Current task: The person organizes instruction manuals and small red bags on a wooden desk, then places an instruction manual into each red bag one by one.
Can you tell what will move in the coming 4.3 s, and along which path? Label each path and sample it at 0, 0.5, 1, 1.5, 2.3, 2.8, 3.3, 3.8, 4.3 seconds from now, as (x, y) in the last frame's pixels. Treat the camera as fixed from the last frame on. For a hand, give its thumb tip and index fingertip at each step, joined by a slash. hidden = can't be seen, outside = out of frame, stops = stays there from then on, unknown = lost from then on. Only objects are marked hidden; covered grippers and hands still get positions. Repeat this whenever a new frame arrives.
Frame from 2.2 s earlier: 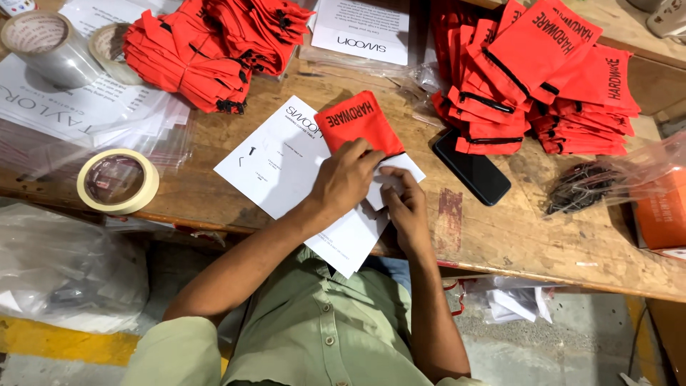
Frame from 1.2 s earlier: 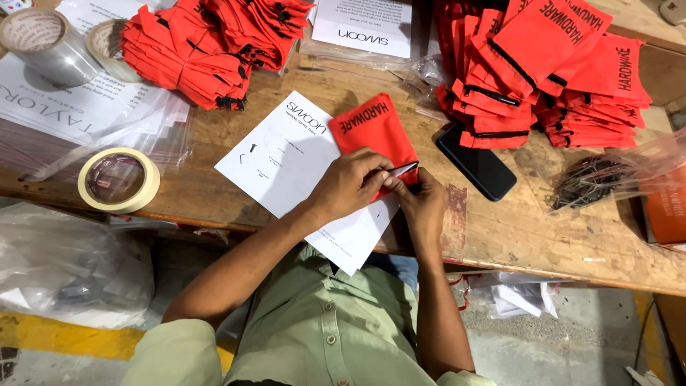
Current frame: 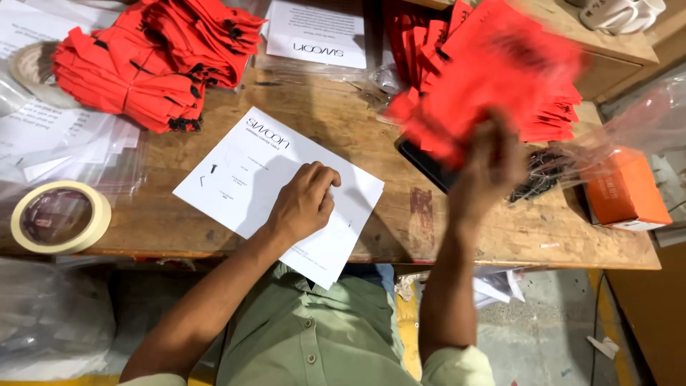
red HARDWARE bag: (495, 77) (495, 54) stops
Swoon instruction sheet with diagrams: (277, 195) (277, 195) (277, 195) (277, 195) (277, 195) (290, 194) (291, 186) (307, 180) (297, 175)
left hand: (327, 192)/(333, 182) (330, 200)/(335, 190) (330, 202)/(337, 187) (329, 204)/(335, 191) (340, 276)/(344, 228) (335, 290)/(340, 251) (337, 270)/(337, 261) (309, 207)/(320, 200) (290, 199)/(294, 185)
right hand: (487, 122)/(486, 110) (426, 107)/(427, 102) (280, 124)/(276, 108) (248, 26)/(242, 3) (353, 194)/(353, 172) (353, 194)/(353, 173) (354, 189)/(355, 169) (396, 181)/(399, 146) (367, 222)/(393, 166)

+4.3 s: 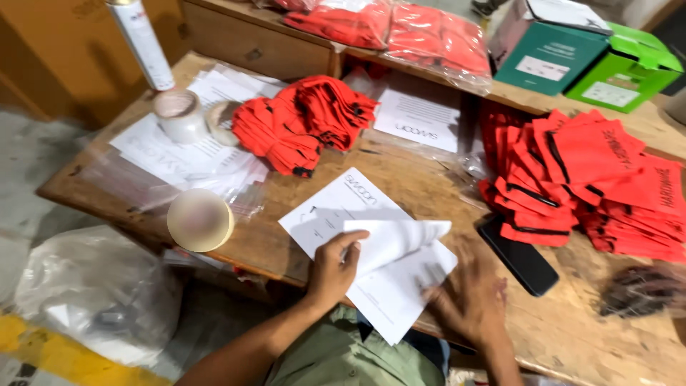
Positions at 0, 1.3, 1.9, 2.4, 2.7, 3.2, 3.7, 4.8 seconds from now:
Swoon instruction sheet with diagrams: (370, 225) (353, 210) (352, 209) (350, 210) (347, 190) (391, 213) (391, 226) (425, 252)
Swoon sheet with printed text: (419, 116) (419, 116) (412, 110) (446, 147) (452, 231) (444, 279) (457, 227) (430, 204)
left hand: (358, 245)/(365, 234) (376, 234)/(377, 228) (374, 235)/(376, 230) (358, 230)/(358, 205) (339, 217)/(333, 189) (399, 280)/(386, 283) (407, 293)/(433, 290) (364, 197)/(365, 161)
right hand: (428, 286)/(464, 236) (426, 145)/(434, 113) (439, 134)/(425, 132) (483, 220)/(476, 212) (511, 298)/(507, 293) (480, 298)/(471, 296) (502, 258)/(491, 245) (479, 271)/(478, 263)

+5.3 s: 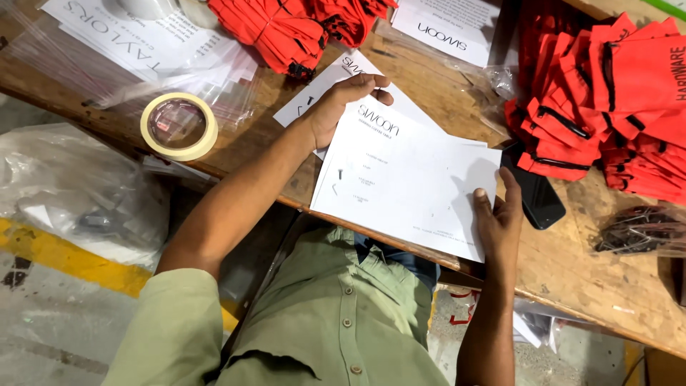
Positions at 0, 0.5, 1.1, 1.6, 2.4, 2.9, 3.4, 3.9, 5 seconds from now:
left hand: (370, 83)/(386, 84) (355, 67)/(385, 93) (346, 61)/(381, 93) (374, 94)/(388, 94) (372, 89)/(374, 99) (369, 88)/(384, 91) stops
right hand: (477, 192)/(500, 172) (475, 186)/(483, 168) (481, 177)/(472, 184) (486, 179)/(499, 164) (454, 250)/(493, 209) (455, 247)/(489, 210) (451, 251)/(484, 214) stops

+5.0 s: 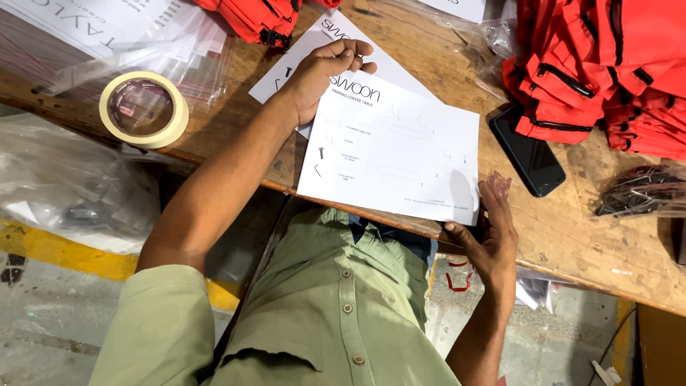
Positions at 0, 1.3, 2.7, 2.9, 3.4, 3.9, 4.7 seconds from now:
Swoon instruction sheet with diagrams: (390, 148) (389, 153) (389, 153) (389, 153) (393, 151) (390, 125) (393, 128)
left hand: (352, 51)/(370, 55) (354, 51)/(370, 54) (355, 50)/(370, 55) (357, 51)/(373, 55) (352, 53)/(365, 47) (331, 22)/(343, 20) (340, 15)/(357, 17)
right hand: (447, 224)/(480, 186) (445, 225)/(473, 191) (447, 219)/(474, 191) (447, 221)/(475, 191) (452, 216)/(499, 170) (438, 87)/(455, 49) (443, 83)/(459, 61)

